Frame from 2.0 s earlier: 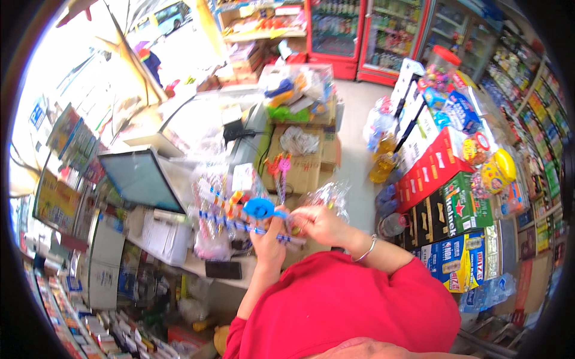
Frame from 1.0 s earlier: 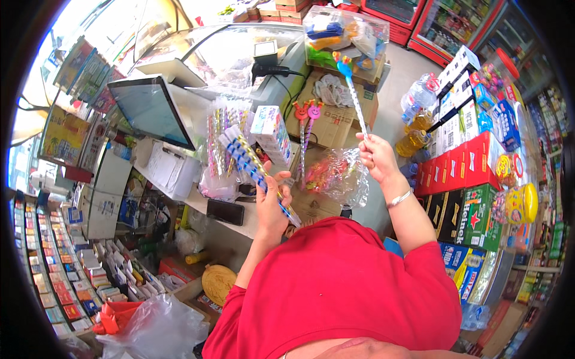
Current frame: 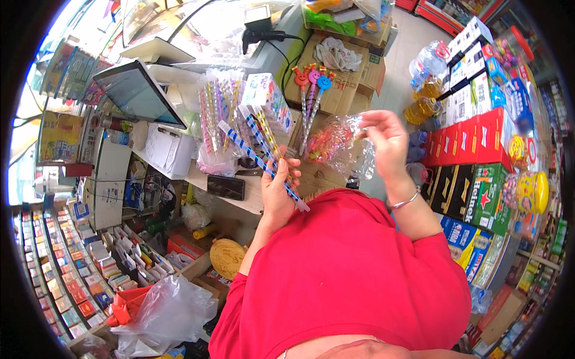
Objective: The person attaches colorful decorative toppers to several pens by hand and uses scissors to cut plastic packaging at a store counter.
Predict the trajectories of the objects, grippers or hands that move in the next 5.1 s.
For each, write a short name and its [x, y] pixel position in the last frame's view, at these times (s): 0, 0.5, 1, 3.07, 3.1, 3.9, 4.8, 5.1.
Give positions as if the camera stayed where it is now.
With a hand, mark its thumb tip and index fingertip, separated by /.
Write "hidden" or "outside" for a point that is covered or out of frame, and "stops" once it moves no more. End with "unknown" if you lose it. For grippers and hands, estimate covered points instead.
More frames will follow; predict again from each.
bunch of striped sticks: [261, 154] [276, 153] [266, 160] [270, 148] [265, 146] [229, 143] [230, 145] [241, 149]
gold striped stick: [270, 136] [286, 130] [276, 140] [364, 154] [366, 159] [347, 167] [333, 175] [331, 176]
red smiley topper: hidden hidden hidden [302, 142] [298, 140] [267, 134] [270, 138] [275, 138]
left hand: [282, 161]/[284, 149] [297, 161]/[298, 148] [291, 169]/[292, 158] [313, 161]/[311, 144] [309, 159]/[307, 143] [284, 148]/[241, 121] [290, 154]/[258, 125] [292, 153]/[254, 122]
right hand: [366, 129]/[362, 118] [331, 150]/[324, 146] [324, 144]/[320, 139] [366, 155]/[356, 145] [369, 159]/[359, 146] [339, 169]/[339, 156] [330, 174]/[325, 175] [326, 175]/[330, 174]

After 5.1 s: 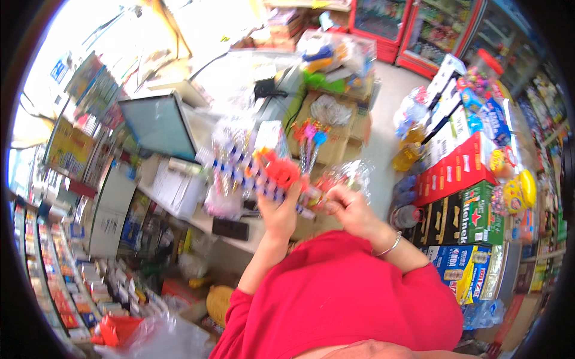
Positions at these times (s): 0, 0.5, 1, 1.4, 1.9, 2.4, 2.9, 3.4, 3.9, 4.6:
bunch of striped sticks: [254, 181] [251, 177] [254, 181] [254, 183] [263, 183] [252, 185] [240, 182] [240, 185] [241, 181] [259, 183]
gold striped stick: [331, 204] [329, 204] [329, 204] [330, 204] [328, 199] [330, 194] [353, 205] [355, 197] [353, 205] [329, 197]
red smiley topper: [283, 172] [280, 173] [284, 175] [283, 177] [285, 175] [292, 167] [286, 186] [284, 188] [288, 192] [284, 178]
left hand: [297, 184]/[265, 160] [299, 184]/[264, 160] [303, 187]/[267, 162] [304, 188]/[266, 163] [305, 186]/[271, 161] [294, 186]/[262, 165] [278, 183]/[279, 171] [274, 184]/[278, 172] [276, 191]/[282, 175] [298, 188]/[296, 177]
right hand: [326, 203]/[329, 203] [323, 200]/[327, 199] [316, 203]/[324, 196] [319, 202]/[326, 198] [320, 196]/[325, 192] [320, 192]/[326, 187] [320, 198]/[322, 192] [318, 197]/[321, 186] [319, 198]/[318, 200] [315, 192]/[309, 198]

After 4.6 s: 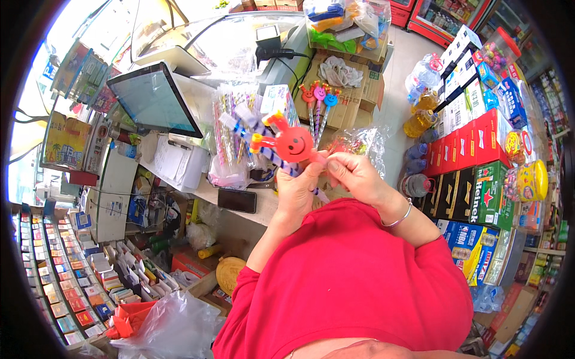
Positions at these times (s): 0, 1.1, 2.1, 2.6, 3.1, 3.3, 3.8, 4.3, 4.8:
bunch of striped sticks: [268, 153] [259, 178] [270, 174] [281, 165] [284, 166] [297, 154] [315, 159] [280, 151] [277, 150]
gold striped stick: [346, 171] [315, 130] stops
red smiley topper: [294, 144] [326, 96] stops
red smiley topper: hidden hidden hidden hidden [412, 143] [411, 119] [340, 137] [326, 147] [321, 153]
blue striped stick: hidden hidden hidden hidden hidden hidden [337, 171] [356, 148] [350, 154]
clear plastic bag of toppers: [358, 148] [358, 148] [348, 158] [352, 159] [366, 163] stops
left hand: [312, 159]/[309, 147] [267, 176]/[269, 163] [281, 179]/[282, 169] [291, 169]/[292, 163] [295, 170]/[293, 158] [309, 162]/[300, 145] [331, 166]/[334, 158] [317, 154]/[322, 136] [316, 152]/[315, 130]
right hand: [331, 165]/[323, 170] [343, 116]/[340, 103] [329, 165]/[329, 160] [336, 165]/[338, 161] [419, 142]/[419, 144] [416, 134]/[410, 130] [352, 148]/[346, 147] [344, 156]/[346, 151] [339, 168]/[345, 164]

